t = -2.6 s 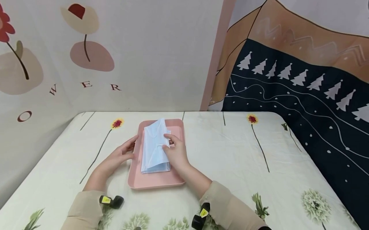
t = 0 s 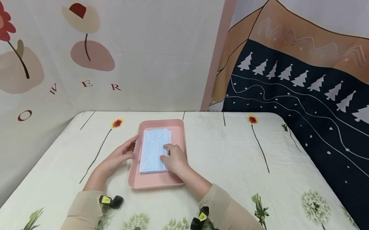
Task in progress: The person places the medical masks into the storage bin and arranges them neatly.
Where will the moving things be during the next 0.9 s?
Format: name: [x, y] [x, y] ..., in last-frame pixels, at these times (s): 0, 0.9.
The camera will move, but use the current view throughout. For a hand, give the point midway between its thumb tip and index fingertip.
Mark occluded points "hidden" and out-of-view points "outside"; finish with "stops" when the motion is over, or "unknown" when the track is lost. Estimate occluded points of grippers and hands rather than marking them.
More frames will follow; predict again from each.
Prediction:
right hand: [157, 152] [176, 144]

